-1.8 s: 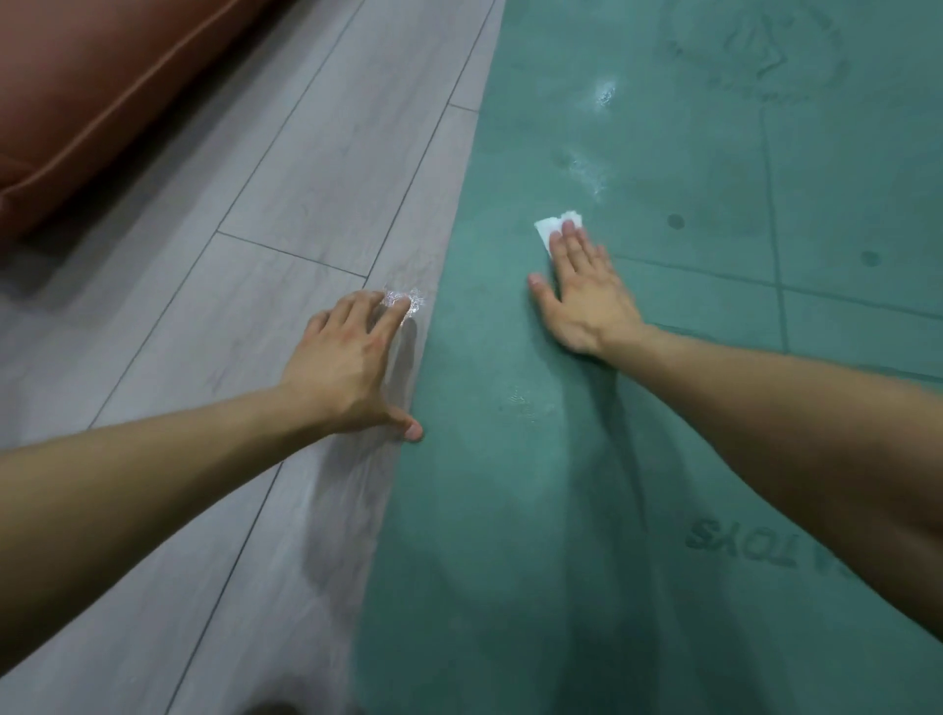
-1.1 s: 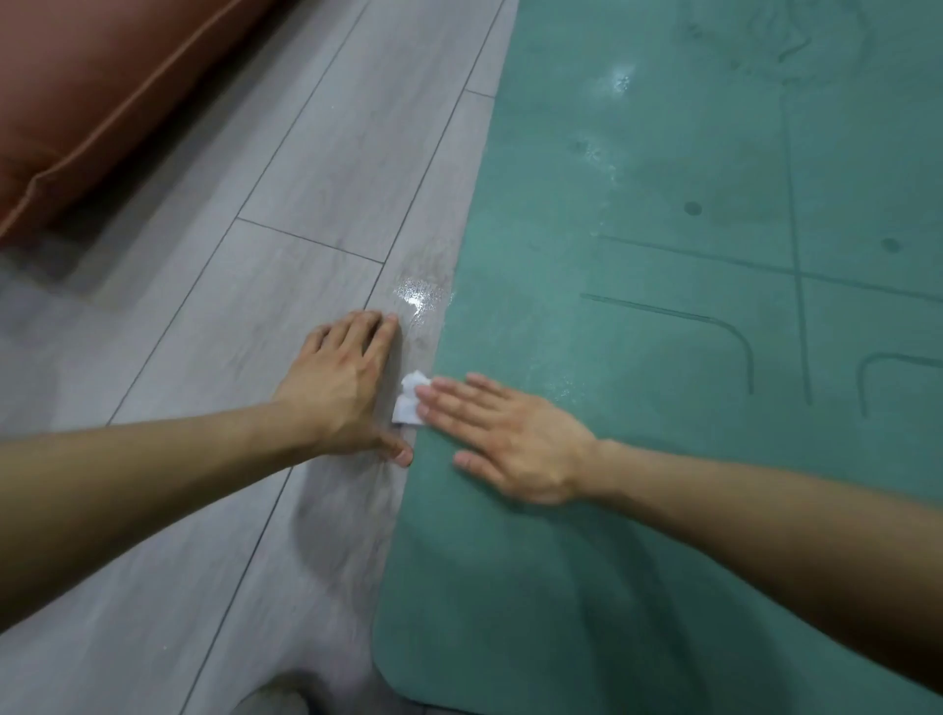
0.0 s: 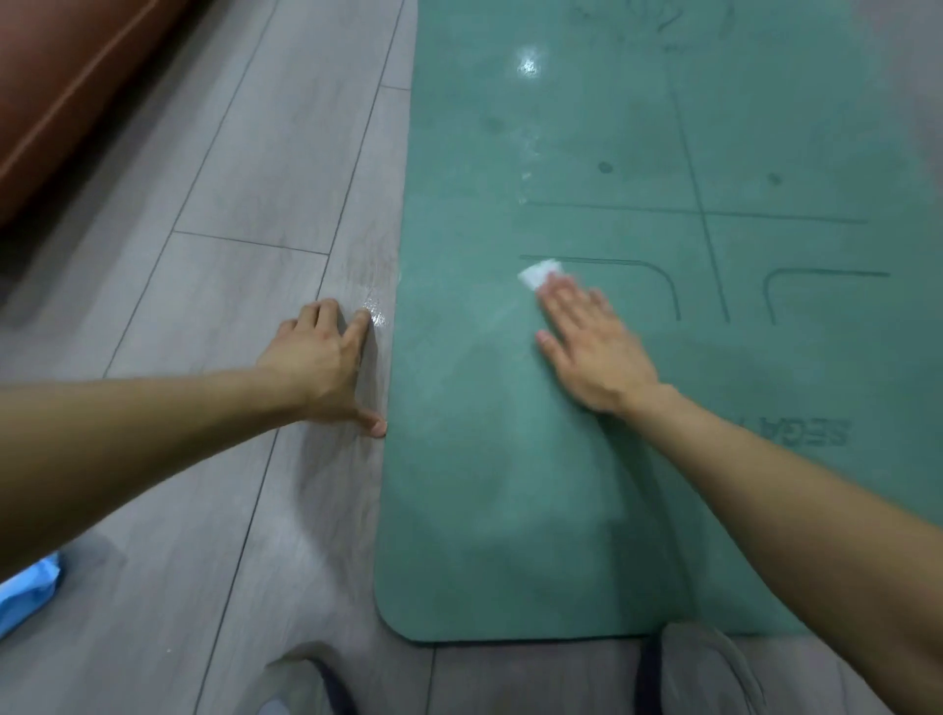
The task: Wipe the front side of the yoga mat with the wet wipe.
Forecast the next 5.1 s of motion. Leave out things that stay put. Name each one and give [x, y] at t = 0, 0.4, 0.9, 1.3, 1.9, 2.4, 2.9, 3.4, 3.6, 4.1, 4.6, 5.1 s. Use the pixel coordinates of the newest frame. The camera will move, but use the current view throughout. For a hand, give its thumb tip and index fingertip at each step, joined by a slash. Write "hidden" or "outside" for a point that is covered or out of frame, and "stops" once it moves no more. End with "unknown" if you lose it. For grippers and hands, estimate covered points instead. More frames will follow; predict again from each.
white wet wipe: [541, 276] [452, 370] [463, 426] [551, 379] [555, 323] [580, 291] [539, 395] [507, 419] [787, 402] [694, 507] [732, 495] [522, 500]
left hand: [399, 437]/[364, 305] [400, 369]/[384, 289] [465, 414]/[511, 287] [513, 418]/[556, 290] [516, 418]/[560, 291] [518, 416]/[564, 288] [517, 417]/[562, 290] [520, 419]/[561, 293] [511, 420]/[557, 296] [505, 415]/[547, 324] stops
right hand: [540, 331]/[550, 279] [483, 432]/[467, 371] [499, 497]/[481, 429] [537, 472]/[553, 394] [565, 392]/[559, 332] [595, 349]/[591, 297] [558, 467]/[554, 406] [522, 499]/[524, 432] [756, 455]/[787, 418] [734, 533]/[760, 490] [729, 514]/[745, 489] [551, 543]/[544, 528]

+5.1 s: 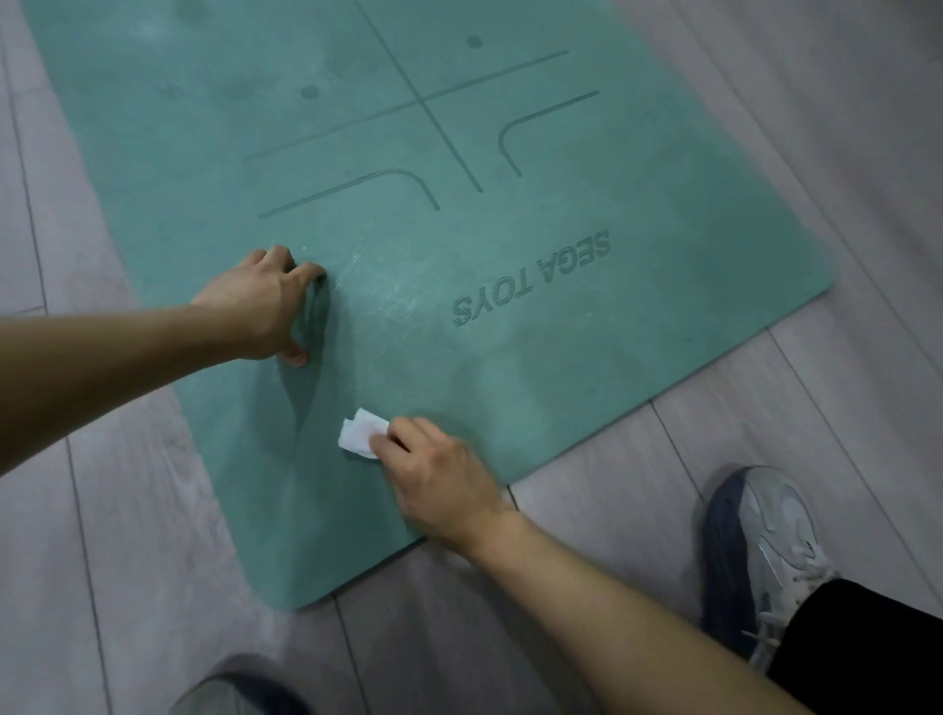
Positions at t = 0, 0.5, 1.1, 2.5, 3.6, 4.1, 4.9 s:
white wet wipe: [364, 435] [416, 418] [330, 489] [320, 206] [246, 583] [221, 552] [244, 551]
left hand: [311, 374]/[316, 273] [305, 373]/[308, 278] [306, 375]/[308, 283] [219, 442]/[189, 319] [163, 427]/[154, 350] [152, 465]/[162, 404] [226, 462]/[237, 400]
right hand: [397, 456]/[387, 448] [442, 457]/[425, 429] [364, 514]/[341, 491] [350, 217]/[326, 204] [282, 555]/[266, 561] [266, 550]/[244, 547] [294, 558]/[272, 551]

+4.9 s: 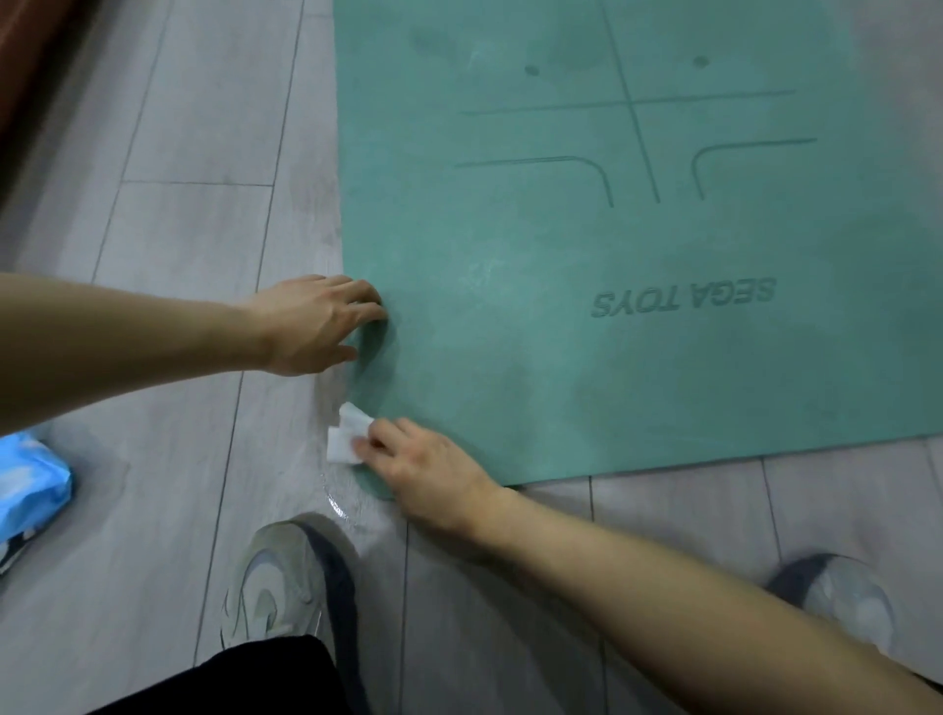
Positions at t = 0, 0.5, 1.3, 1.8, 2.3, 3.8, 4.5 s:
white wet wipe: [349, 436] [485, 361] [439, 392] [655, 196] [668, 306] hidden hidden
left hand: [366, 357]/[389, 311] [413, 342]/[431, 299] [459, 305]/[477, 269] [440, 283]/[441, 251] [481, 293]/[480, 254] unknown
right hand: [390, 458]/[372, 445] [500, 404]/[490, 371] [469, 412]/[456, 401] [620, 240]/[611, 219] [727, 319]/[697, 299] unknown

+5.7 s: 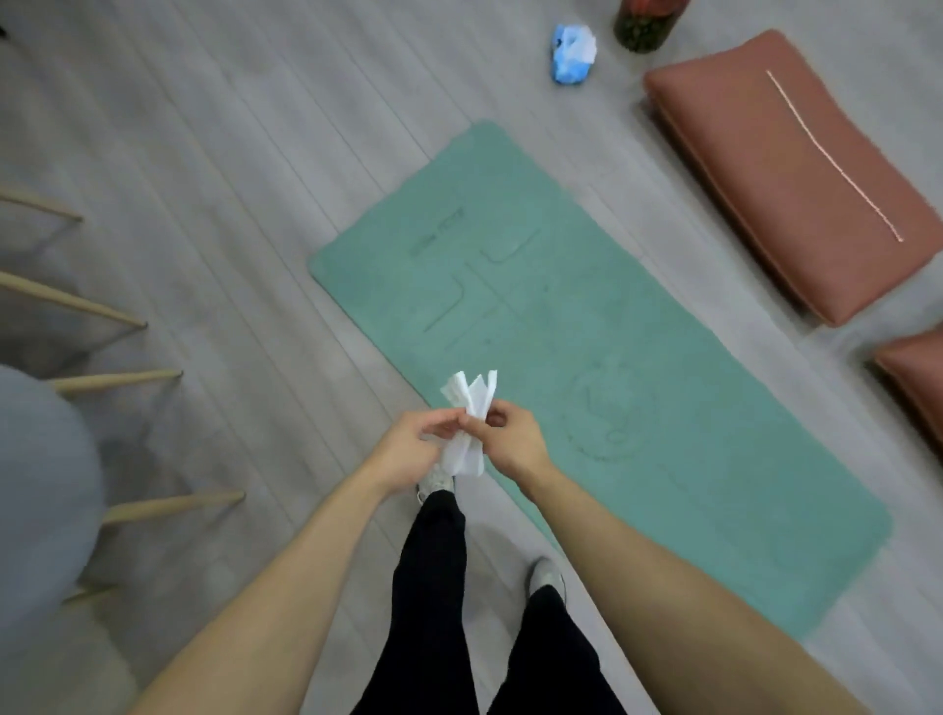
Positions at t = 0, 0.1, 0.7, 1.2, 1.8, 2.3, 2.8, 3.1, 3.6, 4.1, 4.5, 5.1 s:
white wet wipe: [469, 419] [462, 429] [465, 455] [468, 413] [491, 300] [481, 320] [493, 301] [468, 352] [503, 300] [527, 320] [541, 330] [512, 389]
left hand: [431, 452]/[468, 420] [438, 436]/[443, 411] [462, 457]/[459, 450] [455, 421]/[437, 407] [475, 412]/[424, 373] [474, 413]/[423, 376] [475, 412]/[425, 373] [476, 412]/[425, 373] [476, 414]/[425, 373] [492, 423]/[444, 378] stops
right hand: [460, 419]/[466, 422] [471, 427]/[466, 433] [478, 447]/[472, 434] [472, 417]/[477, 413] [509, 311]/[494, 291] [488, 331]/[480, 314] [492, 316]/[492, 292] [480, 371]/[467, 350] [498, 318]/[502, 293] [509, 335]/[520, 312] [529, 346]/[538, 324] [503, 418]/[498, 391]

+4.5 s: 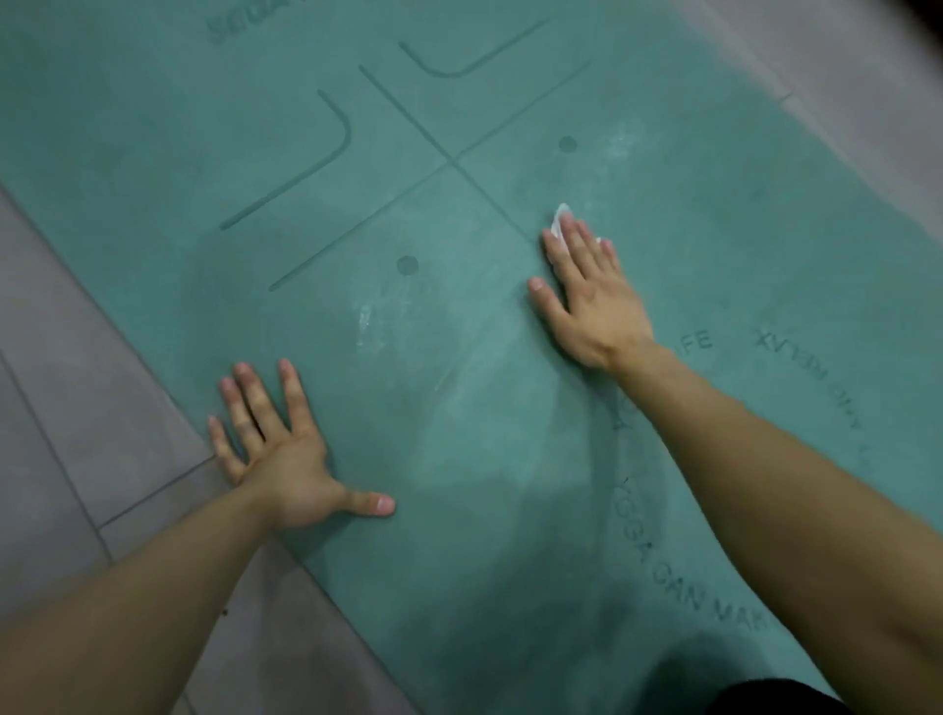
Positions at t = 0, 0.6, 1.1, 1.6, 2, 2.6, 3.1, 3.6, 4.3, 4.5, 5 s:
white wet wipe: [567, 229] [478, 397] [607, 376] [544, 311] [402, 307] [370, 215] [360, 224] [331, 235] [215, 302] [177, 367] [359, 186]
left hand: [409, 506]/[281, 361] [410, 510]/[288, 361] [405, 513]/[289, 362] [406, 516]/[285, 361] [374, 530]/[274, 351] [315, 487]/[235, 306] [308, 463]/[242, 289] [204, 322]/[175, 228] [173, 318]/[171, 233] stops
right hand: [532, 280]/[556, 226] [449, 490]/[438, 404] [576, 433]/[585, 364] [507, 383]/[522, 311] [400, 391]/[396, 305] [361, 419]/[316, 382] [342, 257]/[348, 198] [321, 270]/[335, 199] [203, 360]/[224, 279] [202, 391]/[183, 322] [322, 224]/[366, 164]

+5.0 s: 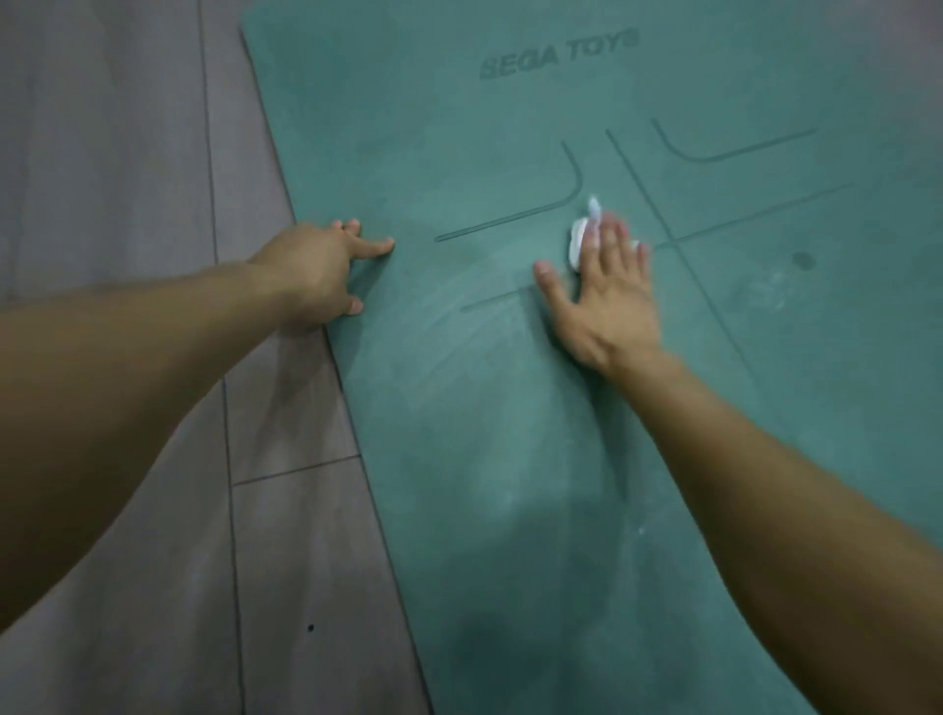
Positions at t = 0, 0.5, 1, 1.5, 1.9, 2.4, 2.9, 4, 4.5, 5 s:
white wet wipe: [589, 239] [493, 375] [481, 606] [466, 637] [460, 578] [483, 508] [415, 553] [463, 580] outside [620, 649]
left hand: [361, 308]/[392, 232] [358, 304]/[387, 227] [420, 517]/[359, 390] [428, 582]/[384, 433] [428, 579]/[383, 444] [415, 570]/[368, 422] [469, 712]/outside outside [461, 714]/outside outside
right hand: [540, 265]/[593, 219] [464, 446]/[487, 351] [490, 697]/[456, 574] outside/[439, 617] [462, 665]/[436, 552] [489, 606]/[449, 509] [455, 635]/[391, 557] [492, 645]/[432, 565] outside outside/[559, 616]

